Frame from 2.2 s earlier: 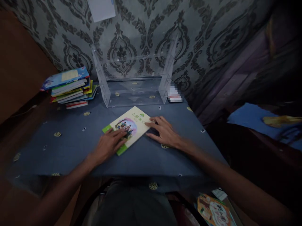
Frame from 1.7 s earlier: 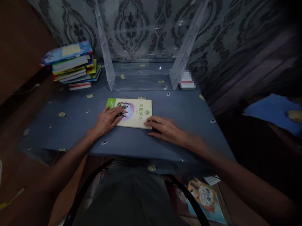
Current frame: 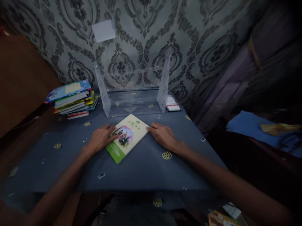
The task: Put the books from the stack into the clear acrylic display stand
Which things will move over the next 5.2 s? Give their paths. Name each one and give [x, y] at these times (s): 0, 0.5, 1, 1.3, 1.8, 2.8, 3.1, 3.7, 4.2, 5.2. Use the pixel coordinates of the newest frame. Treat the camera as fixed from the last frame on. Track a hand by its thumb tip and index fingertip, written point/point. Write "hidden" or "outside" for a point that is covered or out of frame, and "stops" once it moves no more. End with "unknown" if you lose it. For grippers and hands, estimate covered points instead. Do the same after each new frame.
cream and green book: [125, 136] [138, 136] [139, 134] stops
left hand: [118, 135]/[116, 130] [128, 135]/[127, 128] [127, 126]/[127, 121] [126, 124]/[128, 120] [125, 123]/[126, 123] [144, 119]/[150, 117] [144, 119]/[148, 119] [142, 119]/[149, 118] [145, 119]/[150, 117] [149, 156]/[150, 145]
right hand: [151, 131]/[148, 133] [146, 122]/[143, 118] [147, 119]/[144, 117] [147, 120]/[145, 117] [132, 125]/[124, 119] [150, 119]/[144, 116] [150, 119]/[144, 116] [152, 129]/[146, 126] [160, 159]/[149, 153] [166, 156]/[154, 155]

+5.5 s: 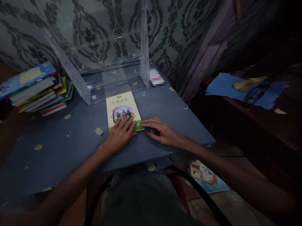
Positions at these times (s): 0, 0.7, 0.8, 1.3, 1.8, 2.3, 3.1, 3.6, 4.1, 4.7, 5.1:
left hand: [135, 132]/[136, 122] [135, 130]/[136, 123] [136, 131]/[135, 123] [125, 123]/[127, 116] [115, 115]/[113, 108] [111, 109]/[108, 107] [116, 112]/[114, 106] [112, 112]/[114, 106] [111, 112]/[114, 108] [110, 113]/[111, 105] [111, 112]/[113, 105]
right hand: [147, 132]/[138, 127] [141, 128]/[138, 126] [141, 127]/[138, 127] [136, 122]/[131, 115] [129, 108]/[126, 103] [129, 109]/[126, 103] [129, 109]/[126, 103] [131, 109]/[128, 104] [134, 110]/[130, 106] [132, 101]/[132, 96] [132, 98]/[131, 100]

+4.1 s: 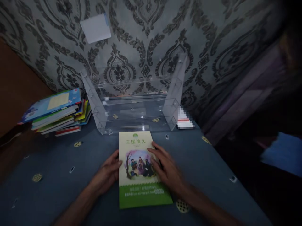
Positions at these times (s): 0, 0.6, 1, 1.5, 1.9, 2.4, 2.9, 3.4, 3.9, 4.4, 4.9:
left hand: [124, 161]/[127, 149] [123, 164]/[125, 147] [124, 161]/[127, 147] [121, 160]/[127, 149] [120, 155]/[127, 149] [120, 155]/[125, 148] [120, 154]/[125, 150] [120, 156]/[124, 154] [119, 155]/[125, 151] [118, 154]/[123, 150] [118, 157]/[123, 152]
right hand: [152, 159]/[146, 150] [152, 149]/[151, 138] [155, 152]/[150, 147] [156, 147]/[149, 147] [154, 153]/[150, 150] [155, 155]/[152, 152] [154, 157]/[152, 153] [152, 155]/[151, 152] stops

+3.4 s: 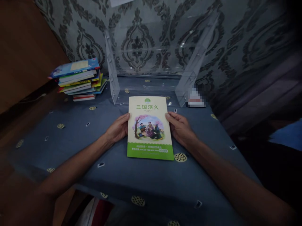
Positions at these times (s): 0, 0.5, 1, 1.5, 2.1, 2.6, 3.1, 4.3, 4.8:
cream and green book: [149, 127] [149, 126] [149, 127] [149, 126] [148, 129] [150, 128] [149, 130] [170, 97] [170, 95]
left hand: [133, 114]/[137, 114] [131, 114]/[137, 112] [131, 113]/[136, 112] [131, 115]/[136, 112] [134, 120]/[138, 110] [136, 119]/[139, 110] [136, 108]/[140, 110] [168, 83]/[163, 84] [159, 95]/[162, 81]
right hand: [163, 113]/[161, 116] [162, 113]/[161, 116] [163, 114]/[161, 116] [164, 114]/[161, 116] [164, 115]/[162, 117] [166, 110]/[163, 110] [167, 98]/[163, 105] [188, 81]/[182, 80] [190, 92]/[184, 88]

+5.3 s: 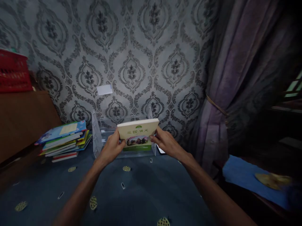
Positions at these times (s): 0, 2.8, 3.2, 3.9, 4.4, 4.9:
cream and green book: [138, 137] hidden [136, 98] stops

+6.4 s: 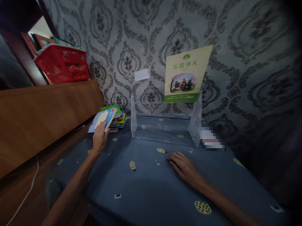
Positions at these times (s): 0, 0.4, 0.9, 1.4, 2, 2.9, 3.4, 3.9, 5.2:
blue book with a cream text panel: [102, 120] [117, 153] [147, 166] [157, 173] [160, 175] [176, 176] [178, 174] [179, 172] [179, 172]
left hand: [109, 129]/[107, 121] [127, 167]/[128, 157] [183, 208]/[179, 188] [150, 168]/[154, 159] [147, 184]/[152, 169] [164, 151]/[164, 150] [168, 158]/[166, 152] [169, 157]/[168, 151] [165, 153]/[164, 155]
right hand: [170, 161]/[166, 162] [169, 161]/[166, 162] [174, 156]/[168, 155] [171, 164]/[165, 159] [173, 163]/[169, 161] [180, 161]/[181, 164] [183, 159]/[184, 163] [183, 156]/[185, 161] [163, 152]/[155, 145]

